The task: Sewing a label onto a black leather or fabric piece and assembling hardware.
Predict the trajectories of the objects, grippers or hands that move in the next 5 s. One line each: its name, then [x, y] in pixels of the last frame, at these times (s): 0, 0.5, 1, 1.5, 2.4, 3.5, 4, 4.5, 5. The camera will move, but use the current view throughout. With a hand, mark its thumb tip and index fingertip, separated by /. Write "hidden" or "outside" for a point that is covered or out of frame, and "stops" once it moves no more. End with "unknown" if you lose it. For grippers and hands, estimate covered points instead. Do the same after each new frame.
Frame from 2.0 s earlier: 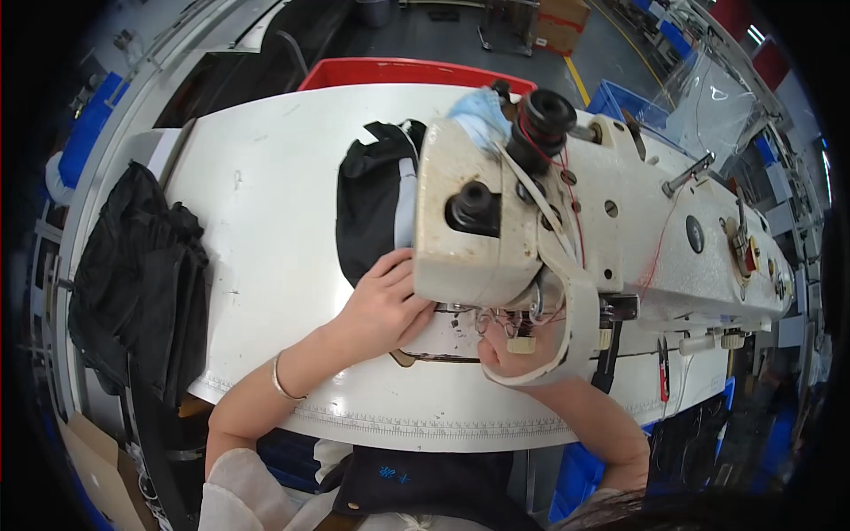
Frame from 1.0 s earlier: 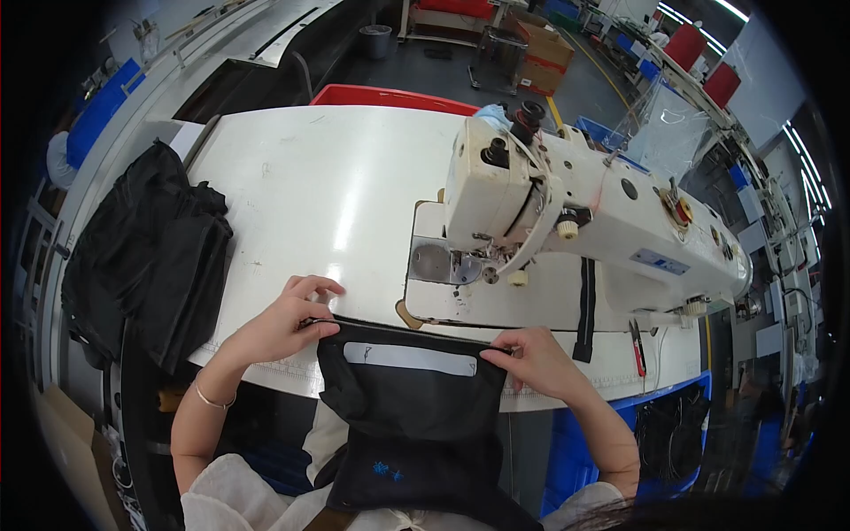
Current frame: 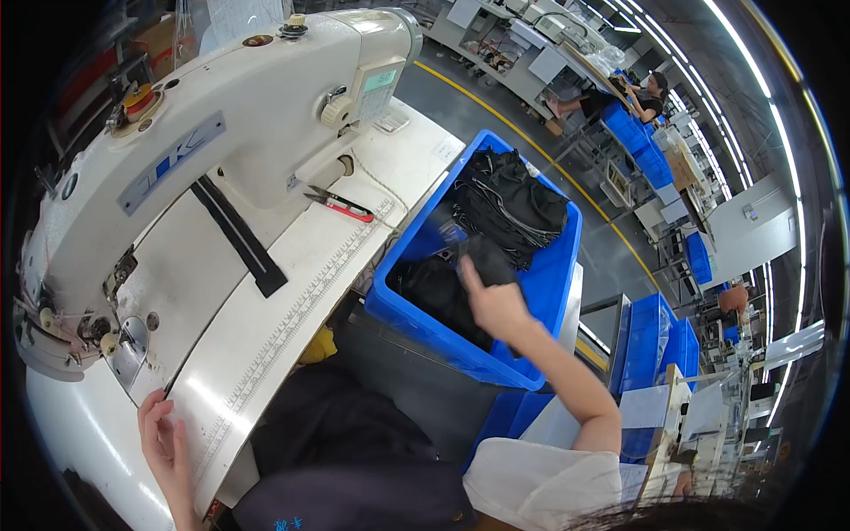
black zippered pouch with grey strip: [483, 265] [417, 285] hidden hidden hidden hidden hidden hidden hidden
black fabric pouch with white brand label: hidden hidden hidden hidden hidden [139, 480] [139, 489] [151, 447] [142, 426]
right hand: [465, 301]/[464, 265] [411, 317]/[410, 290] [364, 302]/[363, 296] unknown

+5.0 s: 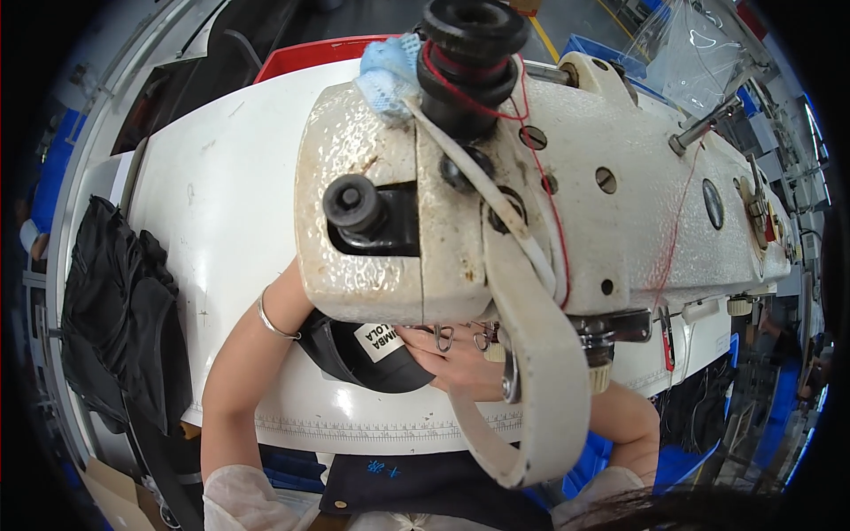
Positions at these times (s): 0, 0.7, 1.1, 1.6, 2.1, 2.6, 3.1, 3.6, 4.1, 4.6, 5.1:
black fabric pouch with white brand label: [365, 348] [346, 325] [346, 325] [346, 325] [346, 325] [346, 325] [346, 325] [316, 285] [287, 301] [265, 298] [265, 302]
black zipper strip: [605, 323] [606, 339] [484, 390] [418, 478] [420, 488] [432, 522] [447, 503] [450, 397] [442, 384] [433, 389] [432, 391]
left hand: [408, 236]/[418, 209] [335, 355]/[347, 340] [460, 382]/[492, 381] [443, 461]/[455, 471] [410, 479]/[405, 451] [185, 432]/[183, 417] [426, 500]/[434, 495] [389, 342]/[390, 314] [389, 346]/[409, 323] [373, 346]/[397, 322] [377, 350]/[405, 324]
right hand: [437, 345]/[409, 328] [599, 241]/[604, 225] [521, 426]/[526, 389] [450, 468]/[428, 439] [440, 467]/[437, 461] [683, 448]/[678, 439] [447, 504]/[432, 481] [471, 360]/[448, 332] [464, 344]/[447, 332] [450, 359]/[439, 340] [449, 360]/[441, 336]

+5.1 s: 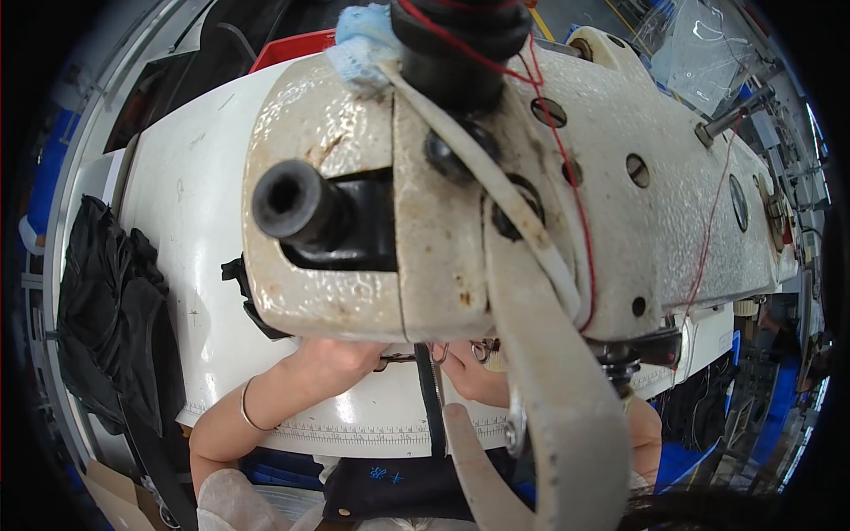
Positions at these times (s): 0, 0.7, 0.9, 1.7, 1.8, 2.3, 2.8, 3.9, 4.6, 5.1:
black fabric pouch with white brand label: [255, 300] [257, 301] [259, 302] [265, 286] [263, 283] [267, 282] [307, 281] [292, 349] [295, 352] [279, 298]
left hand: [372, 349]/[402, 322] [374, 350]/[402, 322] [375, 345]/[400, 323] [385, 335]/[405, 309] [384, 332]/[405, 308] [383, 333]/[401, 308] [356, 354]/[365, 329] [382, 375]/[401, 350] [395, 379]/[414, 354] [386, 330]/[397, 319]
right hand: [448, 358]/[440, 333] [433, 361]/[425, 345] [446, 376]/[415, 346] [451, 343]/[434, 318] [454, 341]/[437, 318] [475, 332]/[461, 320] [460, 351]/[440, 330] [448, 383]/[435, 369] [453, 384]/[458, 386] [445, 348]/[429, 324]

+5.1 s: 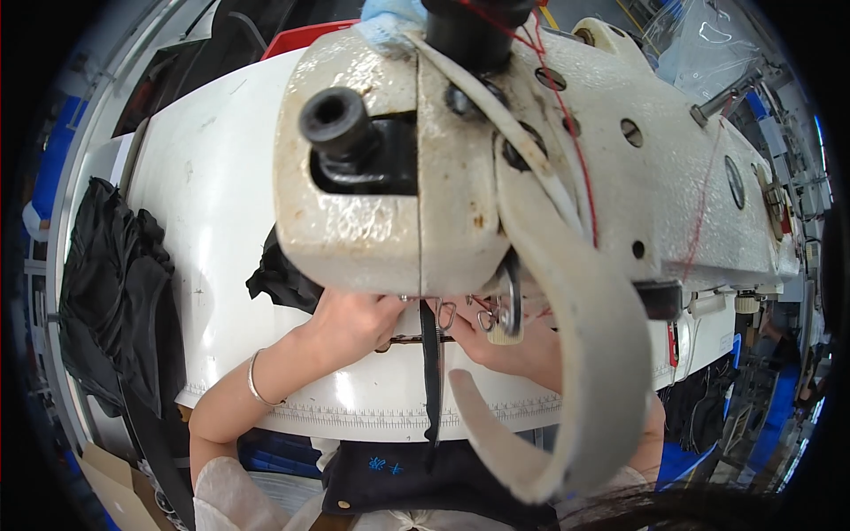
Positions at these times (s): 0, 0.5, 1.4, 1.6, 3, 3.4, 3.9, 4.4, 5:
black fabric pouch with white brand label: [284, 276] [341, 269] [300, 283] [353, 306] [366, 342] [371, 329] [402, 334] [412, 332] [425, 330]
black zipper strip: [430, 369] [427, 368] [422, 351] [434, 348] [428, 361] [429, 341] [431, 350] [447, 351] [465, 352]
left hand: [388, 312]/[399, 301] [335, 352]/[331, 348] [257, 259]/[267, 252] [330, 382]/[352, 362] [404, 438]/[419, 420] [403, 428]/[422, 408] [392, 336]/[414, 312] [379, 314]/[402, 289] [381, 321]/[407, 295]
right hand: [445, 331]/[430, 307] [434, 450]/[410, 419] [449, 453]/[438, 433] [453, 453]/[442, 432] [452, 463]/[442, 439] [457, 459]/[444, 432] [449, 355]/[450, 345] [458, 345]/[459, 332] [470, 307]/[464, 295]

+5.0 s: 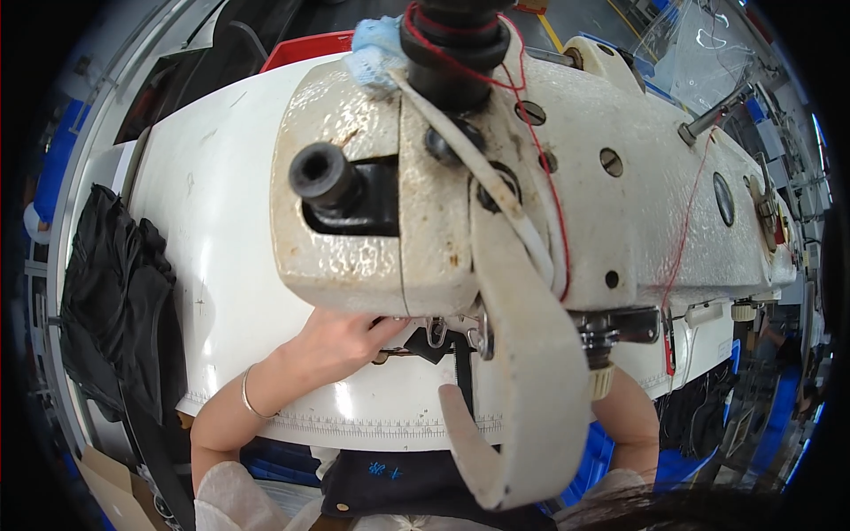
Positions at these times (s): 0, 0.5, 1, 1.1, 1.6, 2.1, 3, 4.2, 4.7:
black fabric pouch with white brand label: [422, 344] [375, 322] [322, 295] [305, 354] [265, 333] [246, 314] [278, 260] [258, 252] [297, 257]
black zipper strip: [462, 365] [467, 374] [404, 382] [390, 437] [378, 385] [381, 395] [414, 372] [418, 411] [418, 411]
left hand: [379, 335]/[405, 310] [379, 308]/[403, 291] [367, 354]/[386, 326] [377, 376]/[393, 349] [334, 372]/[327, 330] [359, 342]/[367, 317] [402, 253]/[418, 219] [175, 202]/[185, 180] [333, 291]/[340, 258]
right hand: [468, 322]/[462, 309] [438, 328]/[425, 308] [430, 420]/[418, 404] [420, 463]/[411, 444] [373, 321]/[365, 326] [401, 392]/[385, 372] [459, 338]/[428, 319] [354, 295]/[347, 271] [377, 299]/[376, 286]

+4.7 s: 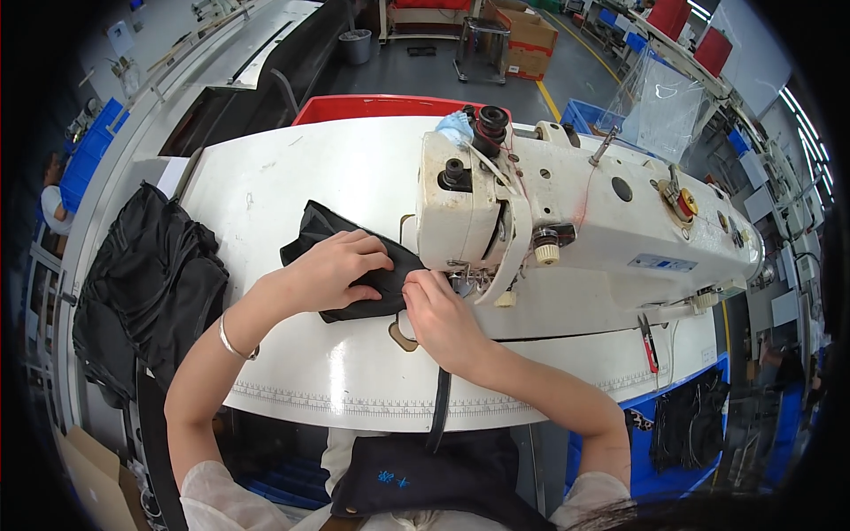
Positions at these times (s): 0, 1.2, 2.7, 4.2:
black fabric pouch with white brand label: [352, 265] [349, 277] [309, 283] [316, 293]
black zipper strip: [442, 392] [446, 351] [442, 370] [447, 366]
left hand: [378, 294]/[386, 269] [423, 314]/[416, 295] [395, 335]/[415, 308] [418, 342]/[433, 321]
right hand: [410, 305]/[411, 293] [449, 450]/[412, 409] [452, 353]/[448, 341] [465, 351]/[462, 343]

